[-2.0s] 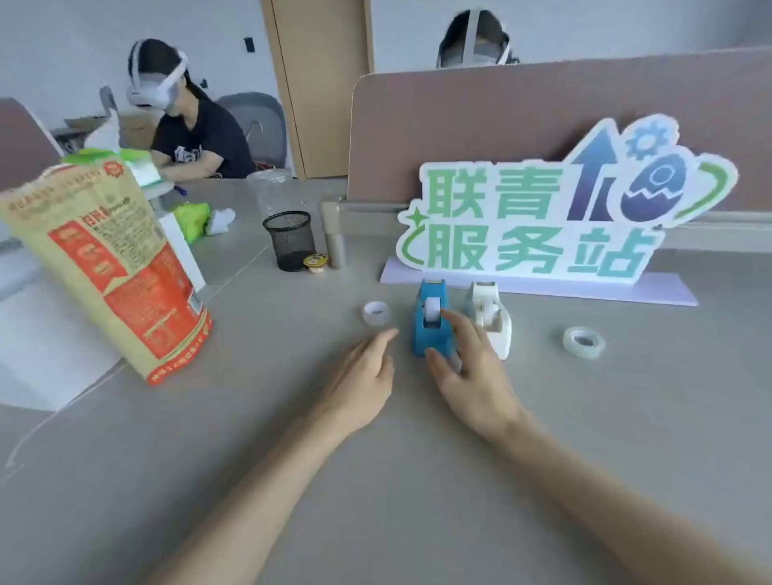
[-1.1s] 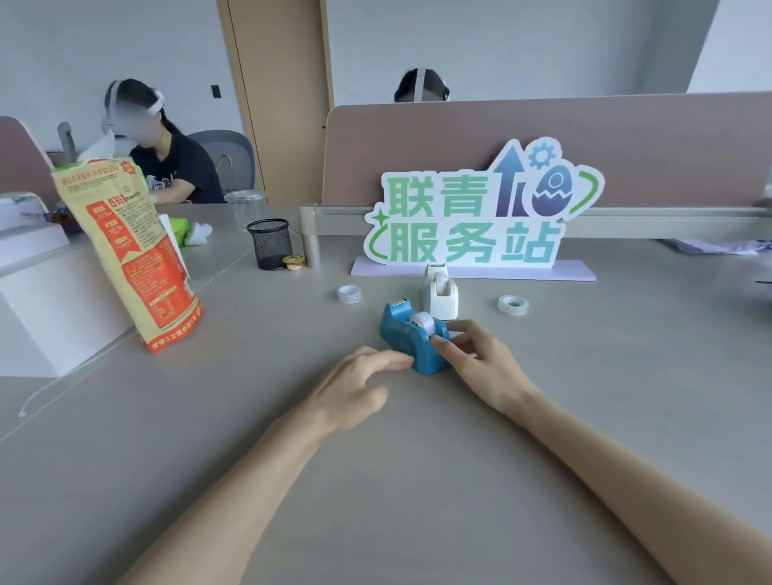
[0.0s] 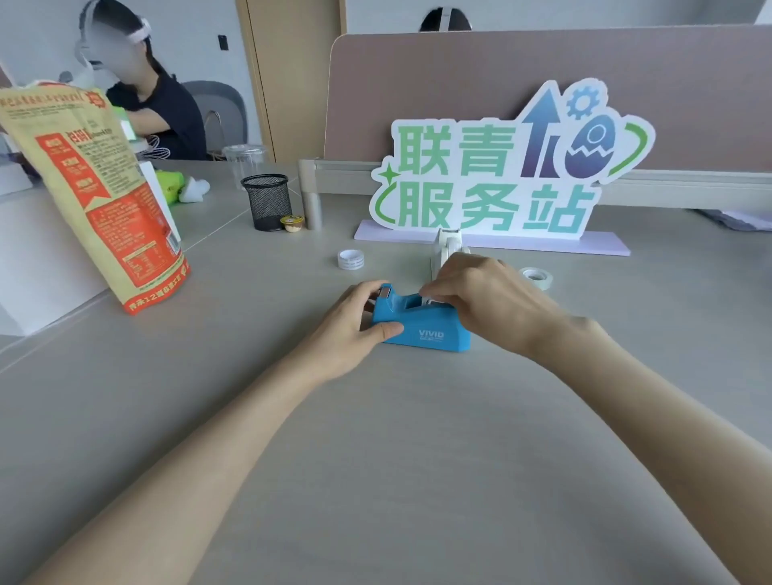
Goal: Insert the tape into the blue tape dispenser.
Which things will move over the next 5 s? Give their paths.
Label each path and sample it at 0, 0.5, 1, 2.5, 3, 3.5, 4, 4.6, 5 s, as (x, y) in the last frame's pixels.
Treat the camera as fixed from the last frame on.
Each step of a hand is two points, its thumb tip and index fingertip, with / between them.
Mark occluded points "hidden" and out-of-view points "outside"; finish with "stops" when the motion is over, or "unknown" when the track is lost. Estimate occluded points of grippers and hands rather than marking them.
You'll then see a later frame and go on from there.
blue tape dispenser: (421, 323) (425, 317) (428, 312) (433, 306) stops
translucent white tape ring: (432, 300) (449, 276) (458, 357) (455, 346) (433, 352) stops
printed tape roll: (351, 259) (351, 259) (351, 259) (351, 259) (351, 259) (354, 259) (329, 249) (438, 300) (443, 304)
white plastic spindle: hidden (450, 280) (458, 364) (424, 322) (435, 307) (433, 303) (434, 304) (465, 307) (460, 314)
left hand: (397, 321)/(390, 282) (402, 319)/(392, 285) (407, 319)/(412, 284) (422, 331)/(417, 315) (425, 309)/(424, 299) (346, 267)/(347, 247) (326, 250)/(327, 255) (431, 307)/(439, 313) (435, 313)/(446, 310)
right hand: (458, 292)/(430, 303) (484, 283)/(449, 263) (469, 358)/(458, 340) (459, 353)/(456, 338) (442, 323)/(443, 303) (439, 315)/(439, 289) (440, 316)/(440, 297) (472, 325)/(479, 298) (464, 329)/(474, 315)

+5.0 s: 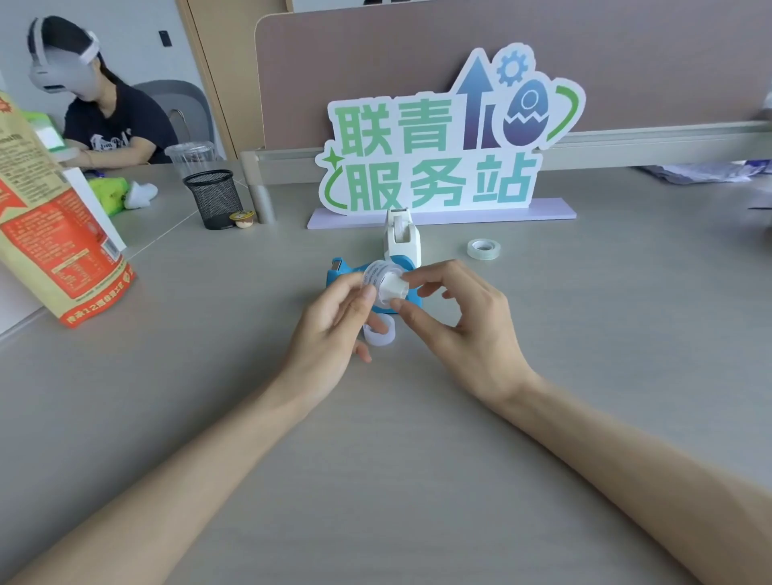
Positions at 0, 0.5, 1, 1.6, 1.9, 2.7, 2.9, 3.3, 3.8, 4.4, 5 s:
printed tape roll: (382, 281) (390, 288) (388, 285) (392, 288) (394, 286) (392, 293) (392, 293) (386, 292) (378, 252) (381, 258) (379, 261)
white plastic spindle: (394, 288) (402, 292) (393, 286) (389, 290) (390, 293) (394, 300) (394, 301) (388, 298) (382, 257) (385, 263) hidden
left hand: (370, 290)/(384, 287) (373, 294)/(392, 282) (388, 297)/(381, 258) (388, 310)/(382, 289) (383, 300)/(391, 279) (371, 286)/(377, 282) (369, 285)/(376, 286) (361, 278)/(366, 285) (354, 249)/(353, 257) (355, 259)/(356, 265) (360, 259)/(357, 265)
right hand: (400, 302)/(409, 287) (401, 307)/(413, 295) (413, 293)/(407, 285) (417, 287)/(406, 277) (407, 298)/(395, 274) (395, 302)/(409, 292) (396, 305)/(410, 293) (392, 300)/(398, 285) (384, 254)/(382, 240) (389, 259)/(378, 245) (393, 258)/(378, 259)

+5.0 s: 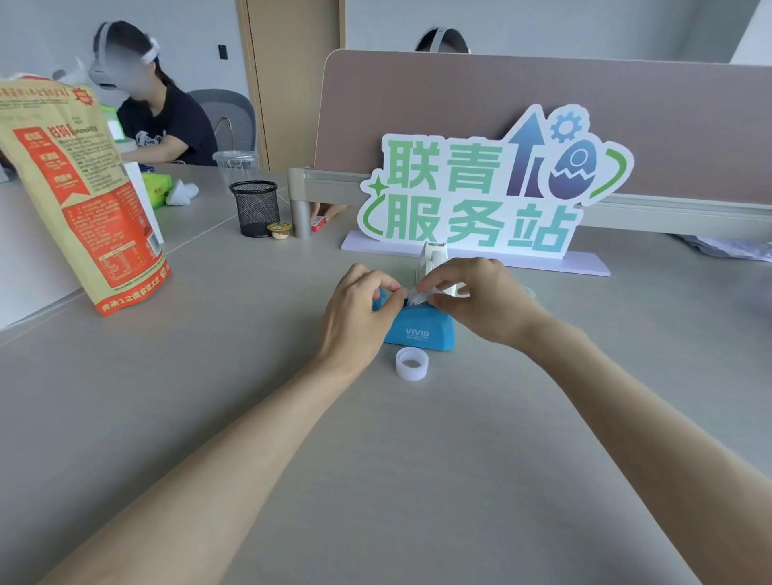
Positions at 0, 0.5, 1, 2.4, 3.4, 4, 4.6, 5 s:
blue tape dispenser: (414, 326) (414, 326) (414, 326) (400, 320) (400, 319) (404, 321) (389, 307) (370, 280)
printed tape roll: (422, 296) (424, 296) (423, 296) (423, 297) (422, 296) (421, 297) (397, 295) (372, 267)
left hand: (400, 290)/(396, 295) (402, 290)/(398, 296) (401, 289)/(397, 295) (336, 279)/(338, 286) (352, 310)/(354, 316) (373, 325)/(358, 320) (381, 340)/(372, 300) (364, 304)/(358, 290)
right hand: (434, 293)/(419, 292) (451, 288)/(429, 290) (449, 296)/(427, 293) (418, 304)/(423, 273) (418, 304)/(424, 271) (421, 337)/(424, 274) (416, 336)/(407, 305) (383, 300)/(383, 284)

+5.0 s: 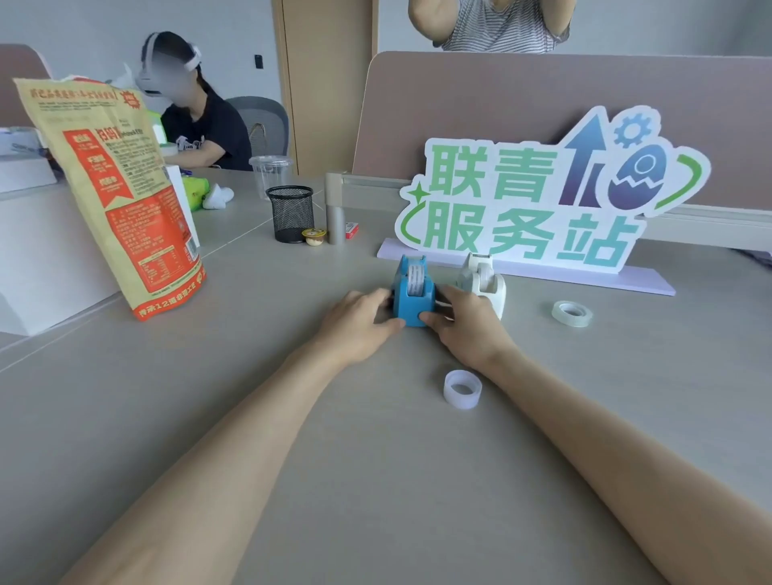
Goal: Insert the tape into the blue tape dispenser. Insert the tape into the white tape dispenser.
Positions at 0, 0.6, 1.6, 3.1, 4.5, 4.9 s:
white tape dispenser: (484, 282) (484, 282) (484, 282) (491, 368) (500, 385) (502, 384)
translucent white tape ring: (462, 390) (462, 390) (367, 292) (382, 286) stops
printed tape roll: (415, 279) (416, 262) stops
thin white tape ring: (485, 276) (485, 276) (485, 276) (503, 348) (518, 357) (543, 348)
left hand: (405, 319)/(397, 302) (395, 303)/(393, 289) (374, 297)/(371, 292) (474, 386)/(458, 300) (480, 378)/(474, 341) (481, 376)/(474, 344)
right hand: (424, 314)/(425, 297) (438, 314)/(428, 308) (472, 343)/(464, 344) (512, 411)/(521, 360) (542, 351)/(508, 348) (568, 337)/(546, 322)

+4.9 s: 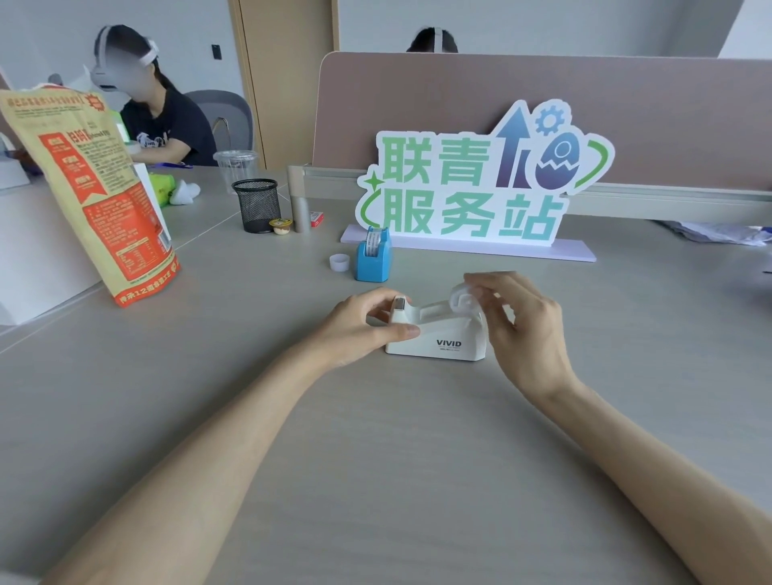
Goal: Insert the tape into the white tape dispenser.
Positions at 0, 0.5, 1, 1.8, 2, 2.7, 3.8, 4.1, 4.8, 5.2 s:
white tape dispenser: (437, 333) (421, 311) (434, 313) stops
thin white tape ring: (464, 300) (446, 322) (448, 326) (455, 330) (476, 337) (475, 349) stops
white plastic spindle: (464, 303) (445, 326) (447, 327) (435, 340) (437, 339) (436, 338) (444, 303) stops
pale green clear tape roll: (507, 280) (507, 280) (507, 280) (507, 280) (507, 280) (501, 287) (457, 297) (455, 301) stops
left hand: (420, 328)/(417, 305) (416, 310)/(401, 292) (440, 321)/(430, 321) (432, 315)/(431, 329) (426, 323)/(434, 323) (429, 339)/(443, 325) (441, 314)/(437, 300) (441, 317)/(436, 304) (439, 320)/(434, 307) (437, 319)/(431, 308)
right hand: (485, 291)/(468, 280) (454, 313)/(451, 289) (463, 318)/(463, 303) (463, 320)/(461, 324) (485, 323)/(479, 330) (499, 305)/(502, 285) (468, 300)/(464, 293) (469, 306)/(464, 296) (469, 314)/(462, 298) (468, 318)/(462, 302)

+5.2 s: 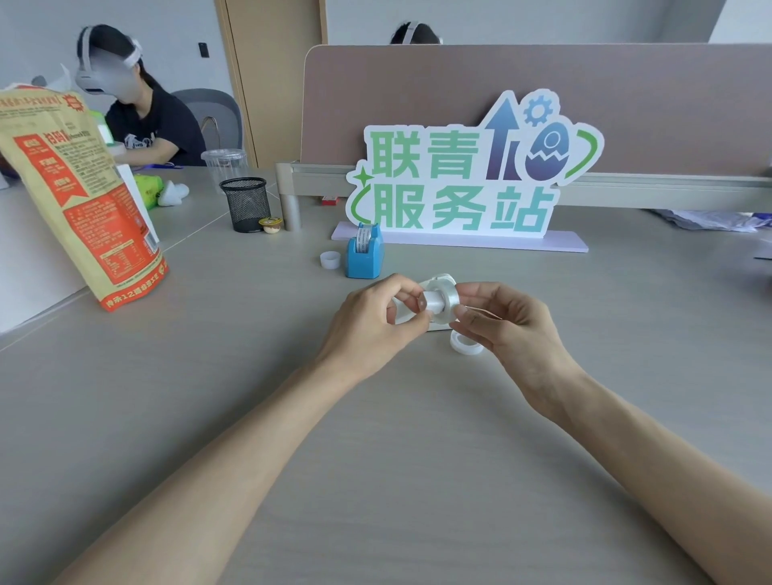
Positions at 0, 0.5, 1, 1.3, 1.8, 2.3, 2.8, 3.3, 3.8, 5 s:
white plastic spindle: (433, 302) (434, 301) (435, 298) (436, 297) (435, 297) (436, 291) (434, 294) (433, 298) (435, 297) (452, 295)
left hand: (427, 314)/(421, 304) (431, 313)/(427, 302) (432, 311)/(427, 300) (434, 305)/(432, 295) (431, 303)/(428, 293) (432, 299)/(426, 291) (434, 303)/(425, 296) (433, 307)/(425, 303) (448, 308)/(429, 299) (448, 301)/(445, 302)
right hand: (459, 313)/(453, 296) (452, 323)/(446, 297) (449, 314)/(445, 295) (450, 308)/(442, 288) (451, 309)/(442, 290) (450, 306)/(441, 285) (445, 309)/(437, 284) (443, 309)/(435, 285) (450, 309)/(439, 288) (458, 299)/(452, 285)

